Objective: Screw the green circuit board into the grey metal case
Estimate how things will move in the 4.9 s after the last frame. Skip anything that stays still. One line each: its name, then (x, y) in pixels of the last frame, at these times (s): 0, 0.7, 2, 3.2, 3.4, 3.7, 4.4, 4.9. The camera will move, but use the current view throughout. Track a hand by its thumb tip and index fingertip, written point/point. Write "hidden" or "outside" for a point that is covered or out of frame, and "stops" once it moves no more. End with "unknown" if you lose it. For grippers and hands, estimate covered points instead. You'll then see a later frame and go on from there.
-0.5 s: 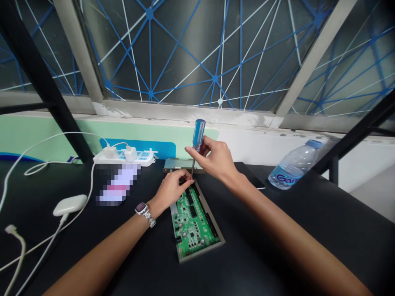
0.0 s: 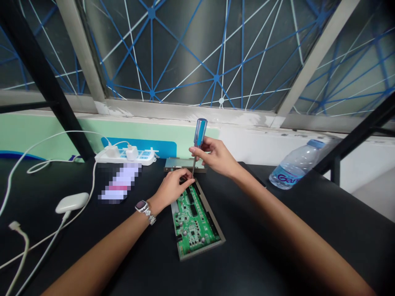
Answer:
left hand: (193, 180)/(193, 181) (193, 175)/(199, 175) (198, 173)/(198, 173) (198, 174)/(198, 174) stops
right hand: (191, 149)/(194, 151) (190, 147)/(204, 153) (188, 164)/(190, 166) (192, 165)/(191, 164) (186, 165)/(187, 167) (187, 162)/(191, 164) (191, 164)/(190, 163) (190, 162)/(194, 164)

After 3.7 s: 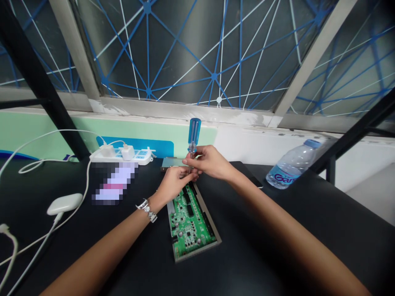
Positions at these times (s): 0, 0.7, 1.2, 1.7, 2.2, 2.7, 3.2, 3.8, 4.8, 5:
blue-handled screwdriver: (192, 150) (192, 149) (193, 149) (191, 149) (227, 158) (230, 179) stops
small silver screw: hidden hidden hidden hidden hidden (186, 193) (188, 192) (186, 188) (157, 189) (158, 190)
left hand: (197, 174)/(198, 177) (194, 174)/(194, 176) (196, 175)/(196, 176) (191, 175)/(191, 176) (183, 182)/(185, 183) (183, 198)/(185, 194) (184, 193)/(187, 196) (184, 188)/(185, 191) (153, 185)/(155, 188) (152, 185)/(154, 189)
right hand: (184, 162)/(188, 164) (187, 164)/(186, 163) (186, 162)/(191, 164) (187, 164)/(189, 169) (213, 165)/(213, 168) (214, 182)/(222, 181) (215, 182)/(222, 182) (216, 181)/(221, 180) (214, 182)/(219, 182) (212, 183)/(218, 183)

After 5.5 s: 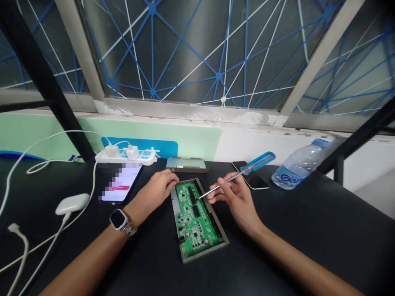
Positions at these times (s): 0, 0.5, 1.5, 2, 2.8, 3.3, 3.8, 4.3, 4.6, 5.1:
blue-handled screwdriver: (239, 173) (194, 146) stops
left hand: (176, 181)/(180, 184) (187, 180)/(194, 178) (189, 180)/(194, 180) (189, 180)/(193, 179) (187, 181)/(193, 175) (190, 177)/(195, 174) (191, 178)/(195, 175) (190, 178)/(195, 175) (190, 178)/(195, 176) (190, 177)/(195, 170)
right hand: (220, 180)/(226, 181) (187, 164)/(191, 165) (184, 167)/(187, 167) (185, 148)/(201, 156) (187, 148)/(190, 153) (186, 147)/(201, 156) (188, 149)/(200, 156) (188, 149)/(200, 156) (188, 150)/(200, 156) (188, 149)/(193, 155)

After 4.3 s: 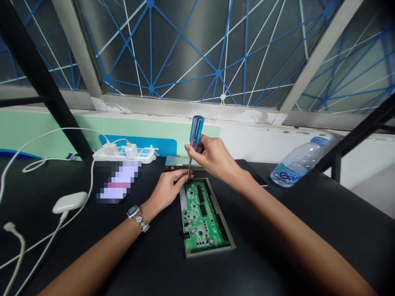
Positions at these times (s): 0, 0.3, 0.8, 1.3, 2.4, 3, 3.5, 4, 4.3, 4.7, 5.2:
right hand: (187, 146)/(199, 153) (187, 147)/(199, 153) (187, 146)/(192, 152) (183, 158)/(190, 161) (182, 159)/(184, 165) (188, 159)/(190, 159) (180, 160)/(184, 163) (188, 159)/(186, 158) (180, 161)/(181, 165) (187, 160)/(188, 160) (189, 160)/(190, 164)

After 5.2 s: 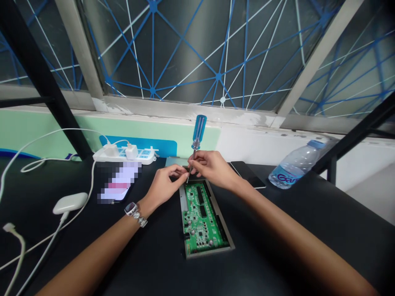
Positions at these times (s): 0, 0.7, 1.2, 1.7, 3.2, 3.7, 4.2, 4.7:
blue-handled screwdriver: (196, 148) (238, 181) (240, 180) (241, 181) (236, 181) (237, 179) (227, 191) (213, 174)
small silver screw: hidden (192, 195) (192, 194) (193, 192) (162, 187) hidden hidden hidden
left hand: (188, 174)/(189, 174) (189, 198)/(190, 197) (190, 195)/(191, 199) (189, 192)/(191, 194) (162, 186)/(164, 186) (163, 187)/(166, 191) (194, 243)/(194, 185) (192, 254)/(194, 186)
right hand: (190, 161)/(191, 166) (219, 184)/(229, 183) (221, 186)/(228, 184) (223, 185)/(230, 182) (220, 186)/(224, 184) (223, 182)/(227, 182) (220, 193)/(227, 195) (220, 196)/(222, 193)

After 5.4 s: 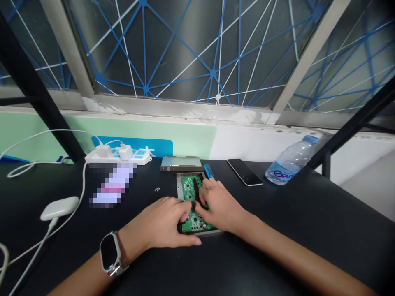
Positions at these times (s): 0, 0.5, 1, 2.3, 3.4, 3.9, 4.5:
green circuit board: (194, 204) (193, 204) (189, 206) (178, 205) (182, 194) (196, 180) (193, 190)
grey metal case: (197, 205) (197, 205) (194, 207) (200, 208) (205, 223) stops
left hand: (199, 244)/(182, 223) (191, 216)/(172, 216) (181, 191)/(172, 205) (172, 193)/(164, 194) (174, 178)/(168, 184) (184, 184)/(185, 171) (190, 192)/(191, 171)
right hand: (198, 201)/(204, 204) (194, 192)/(200, 196) (191, 193)/(198, 200) (210, 194)/(202, 189) (205, 194)/(208, 208) (203, 196)/(202, 186) (194, 238)/(194, 182)

